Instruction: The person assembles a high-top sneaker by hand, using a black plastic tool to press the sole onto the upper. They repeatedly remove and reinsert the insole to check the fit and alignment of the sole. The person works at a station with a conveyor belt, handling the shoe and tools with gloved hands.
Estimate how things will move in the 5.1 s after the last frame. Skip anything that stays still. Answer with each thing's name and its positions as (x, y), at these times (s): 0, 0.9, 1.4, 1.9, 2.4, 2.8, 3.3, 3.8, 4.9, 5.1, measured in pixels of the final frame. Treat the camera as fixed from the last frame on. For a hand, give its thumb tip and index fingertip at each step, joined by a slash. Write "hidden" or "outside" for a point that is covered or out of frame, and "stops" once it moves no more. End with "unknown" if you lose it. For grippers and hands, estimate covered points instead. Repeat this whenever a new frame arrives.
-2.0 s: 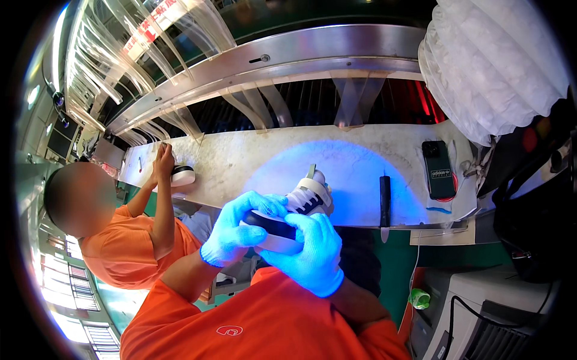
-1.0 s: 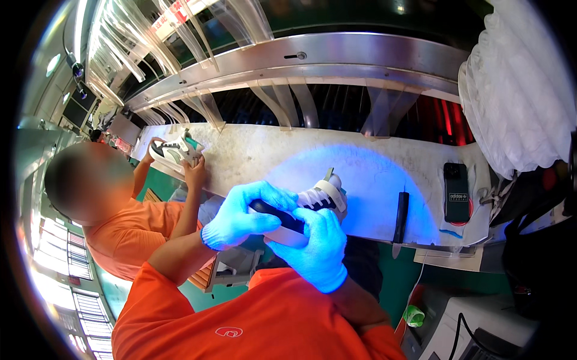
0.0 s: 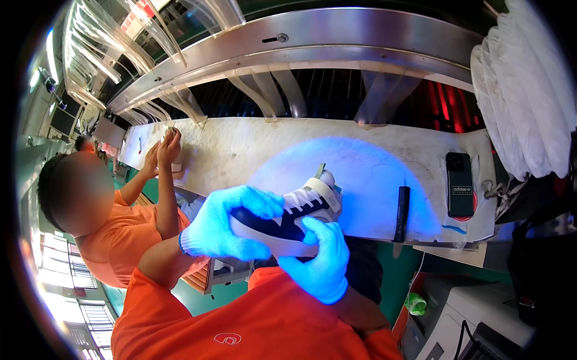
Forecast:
high-top sneaker with white sole: (290, 216) (283, 212) (284, 210) (290, 206) (302, 242) (311, 244) (319, 240) (285, 223) (304, 235) (309, 220)
left hand: (265, 256)/(267, 216) (259, 246)/(256, 209) (268, 233)/(263, 212) (274, 212)/(272, 199) (313, 288)/(309, 226) (336, 292)/(340, 252) (323, 285)/(315, 255) (306, 280)/(293, 264) (324, 284)/(300, 256) (334, 258)/(316, 237)
right hand: (281, 248)/(303, 219) (271, 241)/(297, 214) (268, 238)/(293, 187) (258, 244)/(282, 178) (283, 279)/(334, 210) (295, 294)/(363, 236) (291, 286)/(319, 242) (303, 267)/(329, 238) (319, 306)/(342, 255) (340, 269)/(356, 226)

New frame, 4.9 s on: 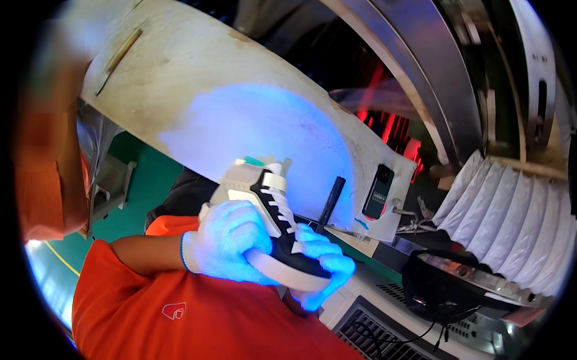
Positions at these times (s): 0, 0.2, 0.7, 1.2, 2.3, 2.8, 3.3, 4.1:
high-top sneaker with white sole: (261, 218) (256, 191) (247, 186) stops
black-handled blade tool: (331, 203) (331, 203) (331, 203) (343, 190) (341, 181) stops
left hand: (277, 270)/(258, 244) (272, 235)/(268, 217) (254, 221)/(264, 206) (267, 225)/(282, 197) (265, 224)/(281, 196) (271, 217)/(290, 189) (270, 217)/(282, 191) (263, 221)/(280, 192)
right hand: (300, 304)/(322, 257) (288, 253)/(301, 207) (322, 198)/(351, 191) (359, 164)/(355, 160) (285, 230)/(313, 191) (276, 223)/(291, 189) (260, 224)/(309, 190) (279, 219)/(294, 191)

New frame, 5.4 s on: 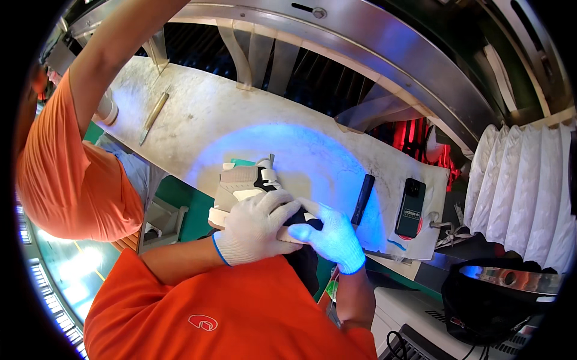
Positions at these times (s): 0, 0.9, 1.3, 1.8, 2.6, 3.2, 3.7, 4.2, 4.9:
high-top sneaker with white sole: (260, 205) (273, 196) (315, 171) (325, 180) (317, 205) (320, 198) (324, 197) (329, 195) (325, 221)
left hand: (295, 240)/(300, 207) (250, 207)/(275, 163) (297, 207)/(305, 147) (297, 205)/(299, 149) (284, 238)/(325, 172) (311, 219)/(331, 167) (324, 228)/(331, 167) (324, 216)/(340, 165) (313, 250)/(322, 188)
right hand: (294, 227)/(298, 202) (336, 161)/(317, 160) (355, 187)/(349, 153) (377, 206)/(367, 144) (375, 216)/(367, 149) (369, 194)/(367, 145) (373, 176)/(374, 148) (377, 179)/(380, 152) (360, 246)/(375, 177)

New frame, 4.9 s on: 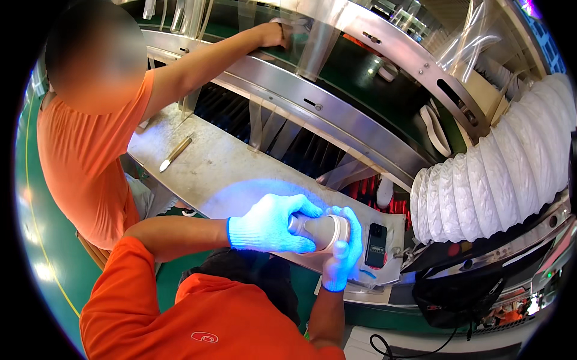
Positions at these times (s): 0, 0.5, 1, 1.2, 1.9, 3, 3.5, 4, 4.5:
high-top sneaker with white sole: (317, 232) (321, 238) (325, 243) (325, 247) (323, 249) (316, 253) (289, 213) (271, 212) (283, 208)
black-handled blade tool: (339, 233) (339, 233) (339, 233) (339, 233) (339, 233) (339, 233) (339, 233) (331, 234) (322, 208)
left hand: (311, 249)/(315, 210) (307, 257)/(312, 219) (311, 263)/(317, 228) (316, 266)/(323, 231) (320, 282)/(330, 251) (319, 287)/(328, 263) (274, 255)/(289, 183) (248, 238)/(270, 171) (251, 230)/(295, 181)
right hand: (342, 243)/(347, 209) (354, 243)/(345, 213) (355, 243)/(348, 223) (356, 246)/(349, 230) (358, 256)/(348, 241) (351, 264)/(343, 249) (295, 271)/(325, 239) (326, 233)/(344, 223) (353, 187)/(339, 192)

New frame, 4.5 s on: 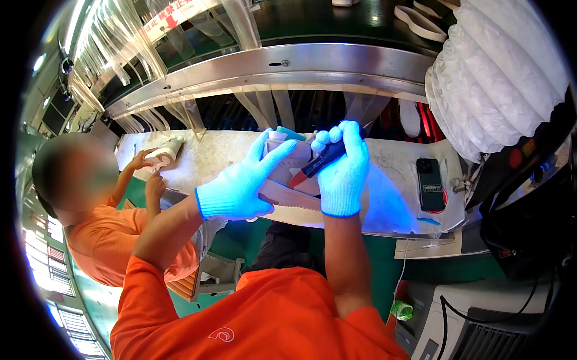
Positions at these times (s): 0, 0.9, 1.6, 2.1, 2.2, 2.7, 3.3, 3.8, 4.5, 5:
high-top sneaker with white sole: (290, 175) (283, 185) (286, 198) (283, 197) (284, 197) (283, 195) (281, 198) (283, 204) (283, 207) (281, 202)
black-handled blade tool: (325, 159) (380, 175) (391, 180) stops
left hand: (268, 209)/(290, 143) (268, 207)/(267, 160) (282, 226)/(257, 187) (284, 221)/(258, 190) (285, 222)/(257, 189) (285, 221)/(256, 186) (286, 230)/(258, 191) (254, 232)/(271, 208) (264, 236)/(272, 209) (277, 226)/(271, 201)
right hand: (355, 123)/(340, 135) (371, 155)/(375, 166) (316, 219)/(322, 181) (306, 218)/(315, 182) (305, 217)/(313, 182) (295, 214)/(307, 182) (284, 219)/(301, 186) (286, 226)/(301, 192) (283, 226)/(297, 189) (285, 224)/(297, 188)

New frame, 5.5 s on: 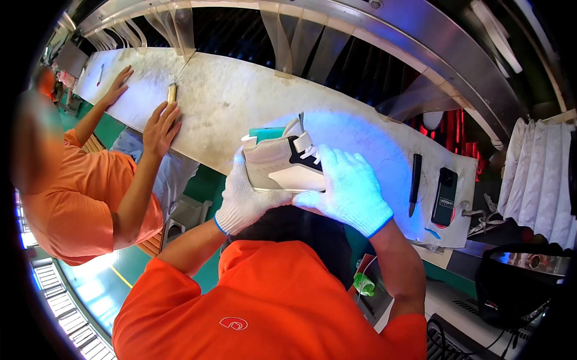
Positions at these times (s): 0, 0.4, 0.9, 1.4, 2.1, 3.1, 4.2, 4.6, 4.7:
high-top sneaker with white sole: (293, 166) (300, 160) (309, 167) (316, 169) (323, 201) (334, 187) stops
black-handled blade tool: (415, 181) (415, 181) (415, 181) (415, 181) (415, 181) (415, 181) (400, 186) (396, 190) (396, 193)
left hand: (293, 193)/(255, 143) (287, 179)/(261, 120) (325, 200)/(335, 158) (317, 190)/(334, 162) (327, 237)/(326, 216) (314, 206)/(333, 152) (325, 209)/(345, 147) stops
right hand: (296, 197)/(318, 155) (303, 178)/(320, 142) (329, 196)/(354, 160) (369, 185)/(365, 161) (333, 241)/(338, 203) (377, 167)/(376, 156) (425, 157)/(419, 160) (423, 166)/(418, 170) (426, 168)/(420, 173)

